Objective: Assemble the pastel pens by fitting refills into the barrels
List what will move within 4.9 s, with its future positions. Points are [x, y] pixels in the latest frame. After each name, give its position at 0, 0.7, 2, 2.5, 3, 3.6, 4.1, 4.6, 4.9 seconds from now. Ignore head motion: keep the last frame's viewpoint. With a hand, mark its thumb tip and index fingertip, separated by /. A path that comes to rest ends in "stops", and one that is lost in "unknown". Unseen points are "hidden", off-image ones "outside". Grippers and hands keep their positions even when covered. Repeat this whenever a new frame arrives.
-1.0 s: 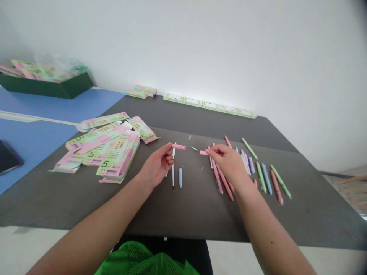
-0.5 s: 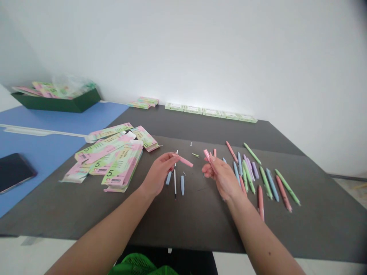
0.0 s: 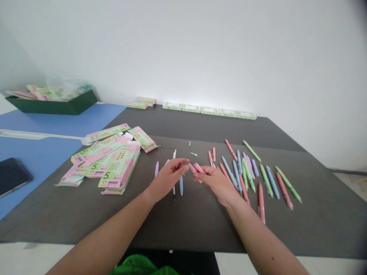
pink pen front barrel: [193, 170] [192, 183] stops
pink pen rear barrel: [200, 169] [201, 153] [211, 155] [204, 162] [204, 161] [202, 161] [203, 162] [202, 162] [200, 163]
left hand: [185, 165]/[188, 163] [175, 156]/[173, 153] [186, 166]/[186, 165] [190, 169]/[189, 168] stops
right hand: [194, 174]/[192, 178] [200, 156]/[200, 157] [199, 160]/[198, 161] [192, 167]/[192, 167] [193, 165]/[192, 164] [195, 163]/[194, 164] [193, 166]/[193, 165] [192, 166]/[192, 165] [191, 167]/[190, 166]

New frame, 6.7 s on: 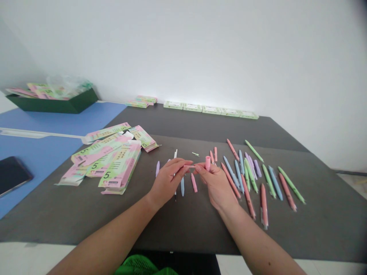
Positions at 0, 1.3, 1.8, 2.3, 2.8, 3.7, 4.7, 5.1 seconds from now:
pink pen front barrel: [194, 183] [194, 183] [194, 183] [194, 183] [186, 174] [170, 154] [166, 154] [169, 150]
pink pen rear barrel: [208, 163] [196, 169] [200, 162] [210, 159] [212, 157] [204, 169] [198, 162] [197, 160]
left hand: [187, 168]/[194, 164] [187, 166]/[192, 164] [183, 165]/[186, 158] [191, 171]/[188, 176] [195, 177]/[191, 179] [171, 151]/[172, 156] [168, 153]/[168, 154] [166, 148]/[170, 146]
right hand: [196, 166]/[194, 170] [195, 172]/[191, 171] [198, 166]/[196, 174] [206, 164]/[202, 163] [208, 161]/[204, 161] [205, 172]/[203, 170] [197, 164]/[194, 167] [194, 165]/[191, 165]

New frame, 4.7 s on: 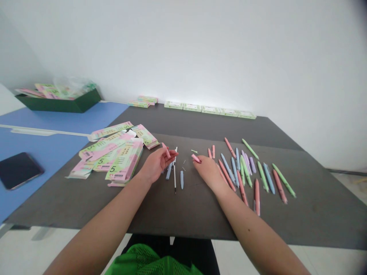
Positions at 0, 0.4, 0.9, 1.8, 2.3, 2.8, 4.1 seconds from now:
pink pen front barrel: [166, 150] [170, 145] [191, 158] [164, 146] hidden hidden hidden
pink pen rear barrel: [196, 159] [195, 157] [194, 156] [193, 155] [184, 158] [187, 158] [195, 157]
left hand: [168, 150]/[169, 150] [167, 144]/[170, 142] [184, 155]/[189, 154] [166, 145]/[169, 146] [175, 153]/[171, 154] [179, 156]/[174, 155] [172, 140]/[170, 149]

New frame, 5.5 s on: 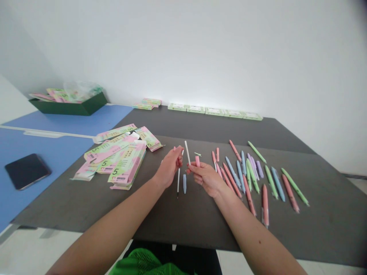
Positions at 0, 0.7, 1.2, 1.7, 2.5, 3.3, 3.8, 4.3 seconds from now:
pink pen front barrel: hidden [190, 159] [192, 159] [190, 158] [181, 152] [188, 156] [188, 157] [185, 156]
pink pen rear barrel: [198, 162] [214, 157] [211, 159] [210, 159] [215, 153] [199, 160] [196, 162] [195, 163]
white pen refill: [188, 153] [217, 149] [216, 151] [212, 155] [192, 150] hidden hidden hidden
left hand: [182, 148]/[185, 152] [185, 159]/[189, 157] [188, 161]/[192, 159] [187, 160]/[191, 157] [176, 151]/[180, 150] [187, 154]/[190, 154] [189, 155]/[191, 157] [190, 155]/[192, 158]
right hand: [189, 166]/[189, 166] [204, 154]/[205, 157] [201, 156]/[198, 157] [200, 158]/[201, 149] [214, 156]/[205, 150] [199, 162]/[196, 158] [197, 163]/[194, 164] [193, 167]/[195, 169]

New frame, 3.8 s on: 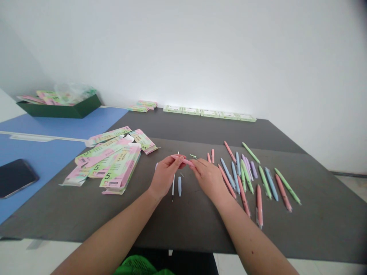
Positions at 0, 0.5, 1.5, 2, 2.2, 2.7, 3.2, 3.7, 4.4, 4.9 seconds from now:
pink pen front barrel: [182, 160] [180, 158] [181, 160] [182, 162] [182, 162] [182, 162] [174, 156] [183, 162] [292, 180] hidden
pink pen rear barrel: [191, 164] [189, 166] [190, 168] [197, 180] [195, 178] [197, 182] [190, 168] [192, 172] [299, 190] hidden
green pen: [288, 186] [288, 186] [288, 186] [288, 186] [288, 186] [288, 186] [288, 186] [288, 186] [288, 186] [284, 175]
left hand: [183, 158]/[185, 159] [184, 157]/[187, 160] [185, 158]/[188, 162] [186, 159]/[188, 164] [186, 160]/[188, 165] [186, 160]/[187, 164] [171, 150]/[173, 153] [185, 157]/[187, 161] [186, 161]/[188, 161] [259, 222]/[262, 200]
right hand: [191, 165]/[189, 166] [188, 169]/[190, 171] [187, 170]/[189, 175] [189, 168]/[186, 176] [187, 170]/[189, 180] [187, 169]/[186, 179] [195, 172]/[187, 163] [192, 174]/[185, 171] [301, 191]/[298, 191] [275, 177]/[278, 172]

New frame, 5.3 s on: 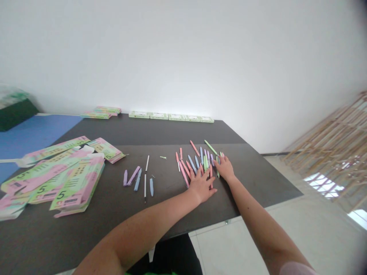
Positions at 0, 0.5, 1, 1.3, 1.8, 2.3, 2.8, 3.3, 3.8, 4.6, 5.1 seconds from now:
blue pen front barrel: [151, 187] [151, 187] [151, 187] [151, 187] [151, 187] [151, 185] [156, 182] [155, 174] [134, 164] [126, 162] [122, 158]
green pen: [222, 155] hidden hidden hidden [211, 157] stops
left hand: [218, 191]/[215, 178] [210, 179]/[207, 168] [208, 176]/[204, 166] [207, 176]/[205, 165] [144, 153]/[145, 149] [133, 169]/[133, 173] [143, 180]/[138, 184] [152, 173]/[155, 175] [137, 166]/[137, 163] [131, 165]/[131, 162] [126, 161]/[124, 156]
right hand: [214, 161]/[218, 157] [205, 156]/[208, 151] [207, 154]/[210, 149] [207, 153]/[210, 149] [181, 158]/[179, 160] [151, 189]/[158, 190] [160, 187]/[163, 189] [160, 182]/[163, 185] [163, 172]/[162, 175] [160, 178]/[163, 180] [138, 181]/[144, 181]

